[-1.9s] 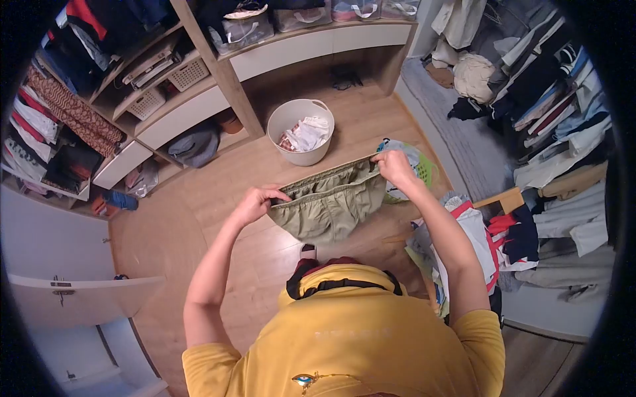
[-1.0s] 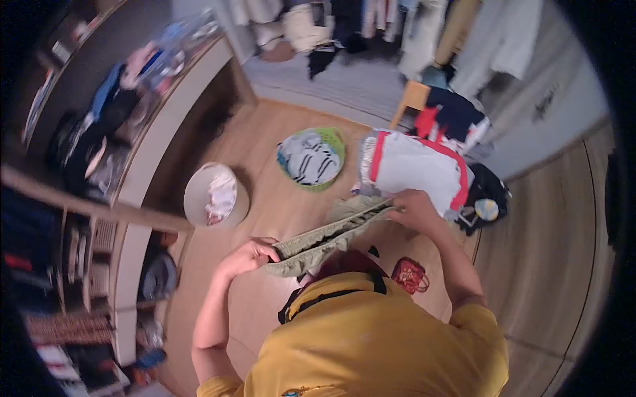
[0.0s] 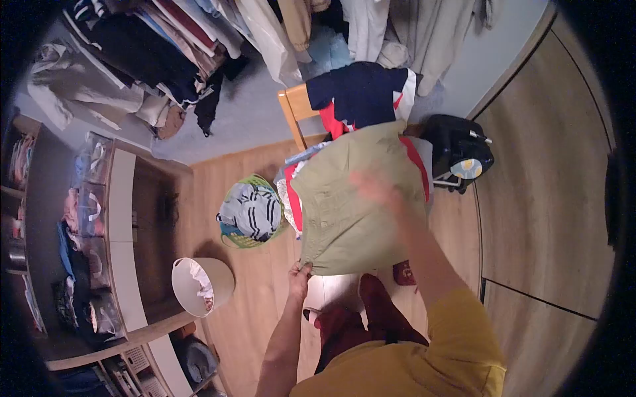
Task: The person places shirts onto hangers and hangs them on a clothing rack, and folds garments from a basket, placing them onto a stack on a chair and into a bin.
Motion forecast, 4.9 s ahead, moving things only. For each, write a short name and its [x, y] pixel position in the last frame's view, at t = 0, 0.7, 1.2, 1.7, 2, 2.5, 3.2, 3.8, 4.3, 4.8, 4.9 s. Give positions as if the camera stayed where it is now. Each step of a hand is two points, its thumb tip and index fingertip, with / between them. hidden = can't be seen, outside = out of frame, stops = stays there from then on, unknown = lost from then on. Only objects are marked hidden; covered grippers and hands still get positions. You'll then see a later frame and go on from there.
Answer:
olive green shorts: [353, 203] [351, 206] [350, 207] [363, 200] [343, 188] [353, 192] [344, 209] [362, 199] [347, 208] [354, 201] [361, 199]
left hand: [310, 264]/[307, 267] [298, 270]/[294, 270] [299, 296]/[303, 277] [302, 264]/[301, 259] [291, 218]/[287, 217] [318, 237]/[305, 226] [321, 252]/[316, 235] [367, 189]/[360, 162] [334, 215]/[333, 204] [342, 209]/[329, 196] [352, 217]/[344, 198]
right hand: [363, 179]/[360, 167] [445, 210]/[449, 208] [403, 254]/[395, 248] [434, 239]/[429, 237] [373, 150]/[377, 145] [325, 204]/[317, 190] [320, 212]/[318, 194] [364, 186]/[353, 185] [377, 181]/[365, 182] [373, 196]/[377, 177] [355, 206]/[352, 189]

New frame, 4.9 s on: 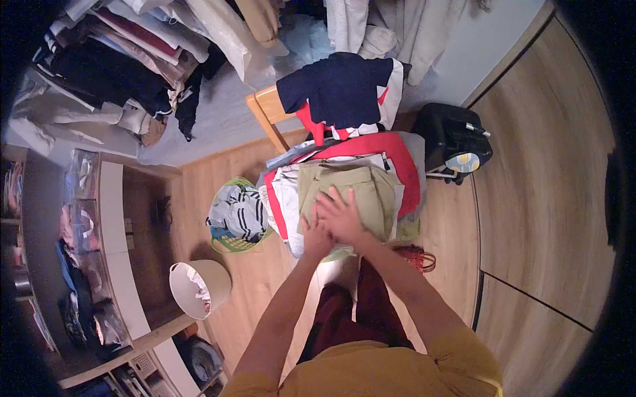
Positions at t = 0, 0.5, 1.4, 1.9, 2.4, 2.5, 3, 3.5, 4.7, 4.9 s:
olive green shorts: [350, 198] [352, 200] [276, 256] [225, 291] [198, 287] stops
gray striped polo shirt: [237, 211] [237, 211] [237, 211] [237, 211] [237, 211] [237, 211] [237, 211] [237, 211] [227, 220] [223, 224]
left hand: [334, 227]/[325, 208] [316, 223]/[302, 221] [224, 328]/[225, 310] [189, 342]/[184, 334] [175, 324]/[173, 324] [184, 319]/[186, 322] [197, 322]/[197, 318] [209, 302]/[212, 298] [252, 251]/[249, 249] [239, 251]/[237, 247]
right hand: [337, 217]/[333, 199] [374, 232]/[378, 219] [243, 276]/[243, 272] [182, 313]/[182, 308] [156, 288]/[152, 287] [158, 284]/[156, 283] [193, 299]/[193, 299] [226, 278]/[225, 275] [228, 224]/[229, 218] [234, 246]/[231, 243]

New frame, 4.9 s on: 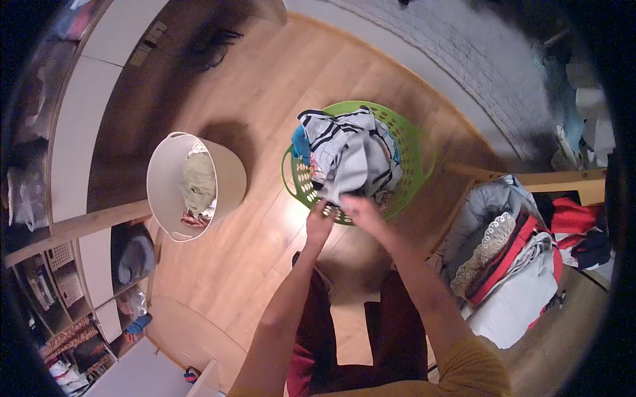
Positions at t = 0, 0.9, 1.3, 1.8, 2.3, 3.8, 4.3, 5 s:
gray striped polo shirt: [350, 156] [392, 390] hidden hidden hidden hidden hidden hidden
left hand: [334, 214]/[329, 200] outside unknown
right hand: [345, 208]/[340, 197] [437, 304]/[428, 286] unknown

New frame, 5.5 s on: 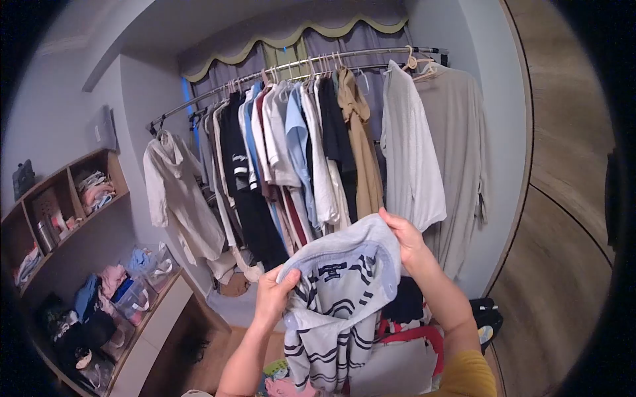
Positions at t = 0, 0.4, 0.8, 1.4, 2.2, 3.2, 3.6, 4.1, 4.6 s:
gray striped polo shirt: [336, 303] [399, 248] [393, 238] [320, 207] [303, 232] [309, 197] [320, 179] [309, 173] [292, 187]
left hand: [299, 272]/[303, 273] [367, 214]/[368, 215] [366, 210]/[368, 208] [295, 194]/[304, 192] [289, 196]/[289, 187] [304, 175]/[308, 159] [306, 158]/[310, 146] [303, 156]/[306, 144] [286, 163]/[290, 153]
right hand: [383, 208]/[371, 218] [419, 197]/[411, 204] [417, 205]/[409, 211] [358, 174]/[350, 178] [350, 166]/[339, 174] [336, 148]/[338, 154] [344, 130]/[346, 137] [361, 72]/[363, 71] [371, 88]/[377, 88]

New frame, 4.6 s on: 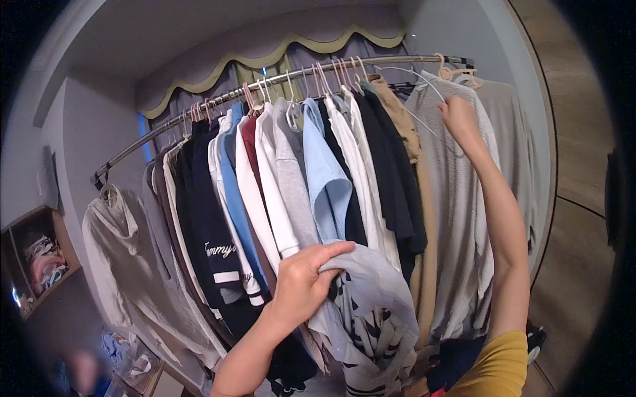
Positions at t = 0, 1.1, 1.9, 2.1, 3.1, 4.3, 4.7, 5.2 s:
gray striped polo shirt: [370, 323] outside outside outside outside outside outside outside
pale blue wire hanger: [422, 102] outside outside [142, 341] [111, 368] [140, 363] [131, 355] [126, 363]
left hand: [338, 267]/[348, 245] [118, 372]/[122, 359] [77, 342]/[80, 323] [78, 341]/[79, 324] [130, 335]/[137, 329] [104, 363]/[107, 358] [108, 377]/[109, 373] [90, 366]/[87, 360]
right hand: [440, 105]/[446, 105] outside/[102, 380] [131, 368]/[128, 366] [171, 362]/[170, 365] [124, 376]/[121, 372] [143, 359]/[144, 359] [125, 354]/[127, 353] [145, 362]/[153, 346]

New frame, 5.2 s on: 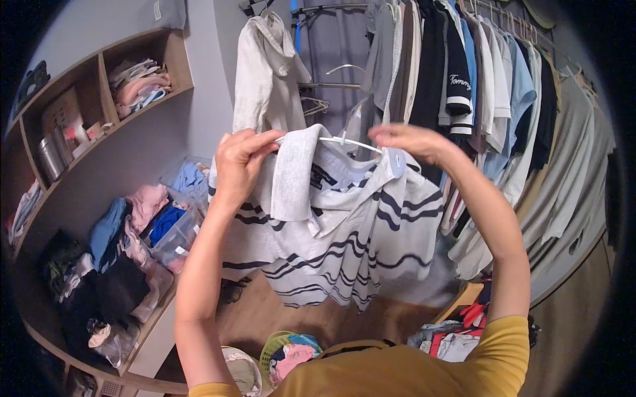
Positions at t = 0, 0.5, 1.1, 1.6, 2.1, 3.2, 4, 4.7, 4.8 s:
gray striped polo shirt: [326, 218] [316, 230] [322, 197] [308, 219] [298, 248] [315, 270] [289, 315] [278, 229] [281, 219]
pale blue wire hanger: [343, 144] [328, 153] [295, 134] [256, 132] [299, 184] [282, 227] [260, 276] [259, 140] [262, 121]
left hand: [276, 145]/[281, 135] [274, 152]/[277, 145] [238, 140]/[241, 135] [207, 151]/[208, 145] [216, 169]/[219, 174] [241, 264]/[241, 246] [232, 317]/[236, 307] [207, 140]/[206, 131] [208, 112]/[210, 106]
right hand: [374, 146]/[368, 137] [434, 110]/[430, 103] [398, 144]/[403, 141] [402, 158]/[405, 159] [356, 170]/[349, 163] [334, 199]/[325, 194] [300, 256]/[302, 249] [343, 124]/[359, 132] [349, 104]/[362, 117]

